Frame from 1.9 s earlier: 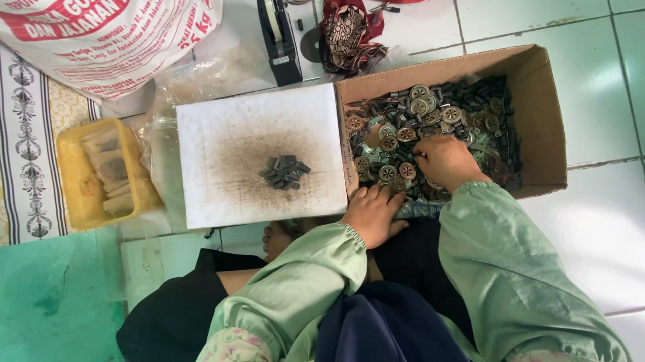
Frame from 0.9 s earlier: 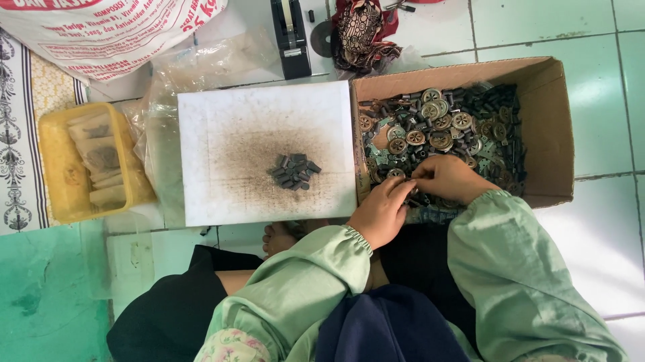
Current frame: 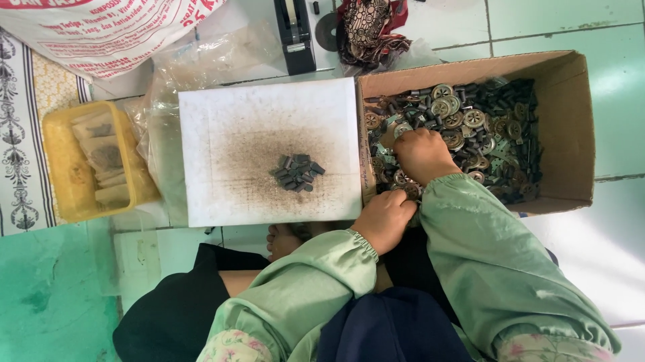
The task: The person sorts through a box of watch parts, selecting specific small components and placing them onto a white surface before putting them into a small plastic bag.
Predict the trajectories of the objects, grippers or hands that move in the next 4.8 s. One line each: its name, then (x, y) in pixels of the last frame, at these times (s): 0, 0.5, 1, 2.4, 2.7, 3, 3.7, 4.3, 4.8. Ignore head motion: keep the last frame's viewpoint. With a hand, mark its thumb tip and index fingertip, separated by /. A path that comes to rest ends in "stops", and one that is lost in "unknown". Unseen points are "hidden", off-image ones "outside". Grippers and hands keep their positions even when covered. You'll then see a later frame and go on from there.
left hand: (404, 207)/(403, 215) (408, 207)/(405, 213) (394, 226)/(393, 232) (347, 228)/(347, 221) (342, 219)/(341, 214) (316, 201)/(315, 198) (311, 191)/(307, 197) (296, 201)/(292, 200) (289, 240)/(284, 225)
right hand: (402, 151)/(402, 150) (405, 158)/(406, 160) (422, 181)/(420, 170) (410, 189)/(409, 179) (416, 179)/(415, 173) (356, 189)/(354, 182) (339, 188)/(340, 179) (333, 190)/(334, 184) (334, 190)/(333, 184)

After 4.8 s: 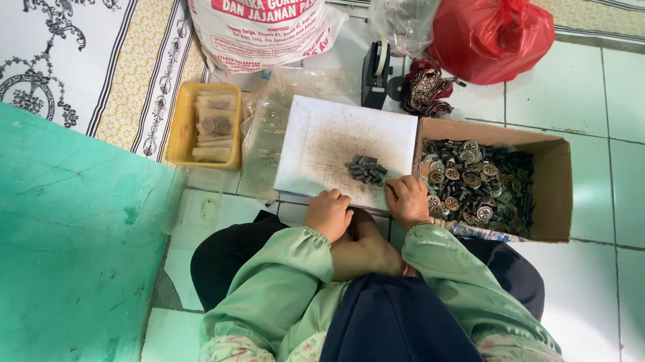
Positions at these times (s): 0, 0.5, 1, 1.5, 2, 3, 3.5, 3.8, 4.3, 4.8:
left hand: (350, 213)/(346, 203) (352, 206)/(350, 195) (365, 217)/(362, 217) (369, 250)/(342, 245) (362, 272)/(345, 254) (365, 215)/(361, 208) (344, 185)/(346, 171) (344, 186)/(349, 170) (352, 191)/(360, 178) (357, 188)/(358, 185)
right hand: (387, 187)/(389, 182) (387, 191)/(389, 183) (387, 195)/(388, 183) (365, 238)/(366, 231) (352, 251)/(354, 241) (385, 223)/(380, 214) (388, 198)/(388, 191) (388, 197)/(388, 190) (386, 194)/(385, 186) (381, 192)/(383, 185)

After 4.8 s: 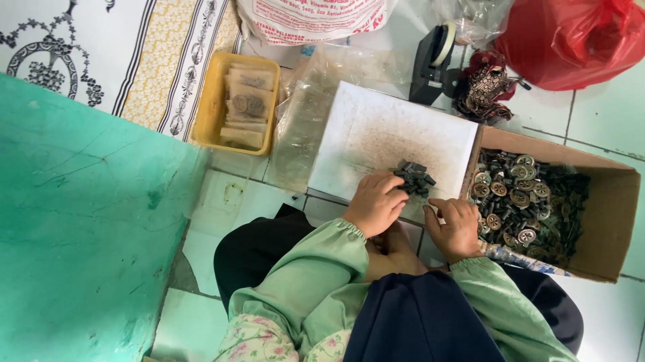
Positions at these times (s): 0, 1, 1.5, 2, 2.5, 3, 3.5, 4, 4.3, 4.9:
small clear plastic bag: hidden (290, 106) (296, 106) (300, 111) (372, 164) (353, 205) (364, 204) (387, 237) (399, 250) (451, 281)
left hand: (403, 201)/(403, 198) (307, 137)/(298, 122) (300, 135)/(286, 107) (298, 144)/(297, 140) (307, 163)/(305, 158) (290, 175)/(286, 171) (296, 173)/(273, 162) (355, 217)/(329, 208) (357, 212)/(322, 197) (419, 260)/(417, 230)
right hand: (426, 207)/(430, 201) (296, 89)/(296, 87) (304, 102)/(307, 107) (331, 109)/(330, 109) (445, 149)/(453, 137) (418, 221)/(418, 218) (424, 219)/(426, 217) (440, 241)/(446, 241) (452, 262)/(452, 262) (470, 294)/(492, 266)

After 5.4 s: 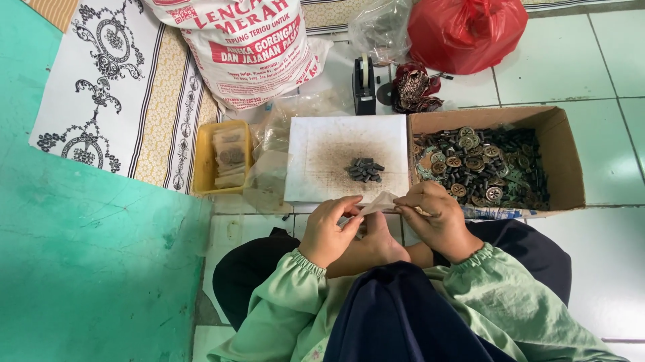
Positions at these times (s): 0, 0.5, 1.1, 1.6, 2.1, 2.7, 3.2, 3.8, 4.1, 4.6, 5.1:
small clear plastic bag: (379, 205) (381, 213) (371, 223) (354, 232) (342, 233) (345, 227) (353, 227) (348, 228) (346, 232) (353, 220) (355, 225)
small dark watch part: hidden hidden hidden hidden (377, 176) (381, 180) (348, 225) hidden hidden hidden hidden
small dark watch part: hidden hidden hidden hidden hidden hidden hidden (379, 169) (378, 167) (351, 219) hidden
left hand: (361, 215)/(361, 197) (379, 230)/(364, 200) (359, 230)/(357, 227) (336, 236)/(346, 225) (322, 237)/(335, 225) (326, 229)/(339, 217) (342, 225)/(356, 214) (324, 230)/(341, 214) (326, 234)/(342, 219) (338, 218)/(351, 205) (327, 225)/(350, 206)
right hand: (397, 203)/(398, 205) (406, 215)/(406, 216) (378, 249)/(379, 248) (384, 203)/(387, 193) (379, 185)/(378, 173) (380, 182)/(376, 174) (359, 225)/(357, 217) (382, 171)/(381, 165) (381, 173)/(379, 164) (362, 207)/(354, 204) (383, 178)/(379, 174)

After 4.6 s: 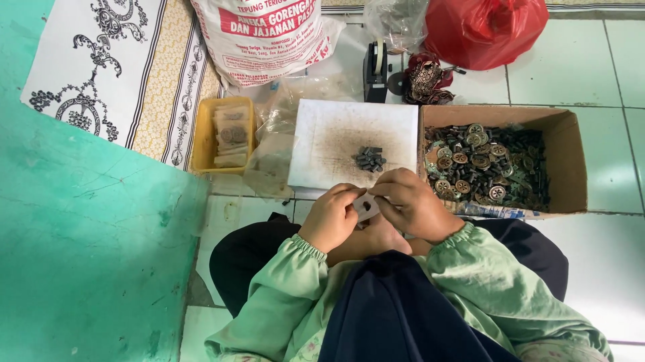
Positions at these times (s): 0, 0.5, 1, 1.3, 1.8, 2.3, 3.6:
small clear plastic bag: (366, 207) (374, 212) (357, 212) (355, 209) (354, 209) (354, 211) (350, 193)
left hand: (350, 204)/(364, 192) (344, 210)/(370, 192) (333, 213)/(352, 196) (332, 209)/(349, 192) (332, 209)/(350, 193) (333, 212)/(349, 195) (325, 191)/(343, 174)
right hand: (377, 194)/(370, 191) (393, 167)/(388, 163) (378, 174)/(384, 170) (381, 174)/(380, 168) (377, 175)/(376, 173) (372, 171)/(370, 171) (394, 162)/(392, 160)

